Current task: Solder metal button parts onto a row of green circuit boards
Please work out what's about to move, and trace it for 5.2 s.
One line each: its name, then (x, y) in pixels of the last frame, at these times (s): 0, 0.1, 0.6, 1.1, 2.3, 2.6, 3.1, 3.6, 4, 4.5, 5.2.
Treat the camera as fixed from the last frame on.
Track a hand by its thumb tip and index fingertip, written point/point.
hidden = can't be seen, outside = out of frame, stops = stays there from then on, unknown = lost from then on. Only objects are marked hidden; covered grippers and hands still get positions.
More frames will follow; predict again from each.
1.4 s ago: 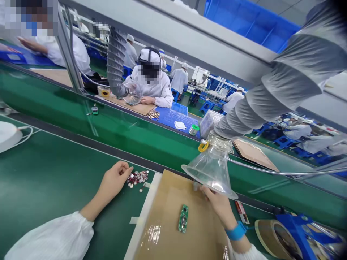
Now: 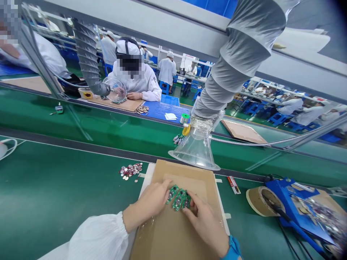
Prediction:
pair of green circuit boards: (182, 199) (181, 199) (185, 202) (185, 202) (185, 202) (185, 202) (185, 202) (174, 187) (179, 190) (190, 198) (190, 198)
bunch of green circuit boards: (178, 139) (178, 139) (178, 139) (167, 138) (188, 184) (206, 201) (216, 207) (213, 206) (212, 205) (217, 206) (218, 207)
left hand: (166, 190)/(172, 183) (166, 191)/(173, 185) (160, 163)/(165, 158) (165, 140)/(164, 136) (179, 188)/(182, 182) (199, 205)/(202, 194) (205, 218)/(207, 202) (188, 223)/(191, 220) (191, 199)/(187, 200) (208, 222)/(216, 207) (210, 224)/(216, 203)
right hand: (187, 208)/(185, 193) (187, 207)/(184, 193) (194, 177)/(194, 173) unknown

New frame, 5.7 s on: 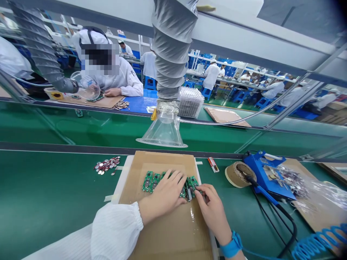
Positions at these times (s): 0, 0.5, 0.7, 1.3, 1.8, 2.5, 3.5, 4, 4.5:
single green circuit board: (148, 181) (148, 181) (148, 181) (148, 181) (144, 180) (139, 178) (141, 185) (142, 185) (139, 187)
pair of green circuit boards: (159, 180) (159, 180) (159, 180) (159, 180) hidden hidden (153, 182) (154, 184) (152, 186)
bunch of green circuit boards: (190, 187) (192, 187) (191, 188) (187, 186) (181, 186) (176, 188) stops
left hand: (187, 203)/(189, 179) (188, 198)/(190, 180) (186, 197)/(186, 181) (181, 195)/(180, 182) (165, 192)/(172, 171) (170, 196)/(167, 181) (135, 197)/(151, 175) (140, 197)/(151, 177) (135, 200)/(147, 177)
right hand: (197, 191)/(194, 190) (199, 191)/(197, 191) (198, 191)/(196, 192) (195, 189)/(193, 189) (194, 191)/(192, 186) (177, 197)/(175, 176) (194, 198)/(190, 182) (192, 196)/(188, 185) (195, 196)/(191, 185)

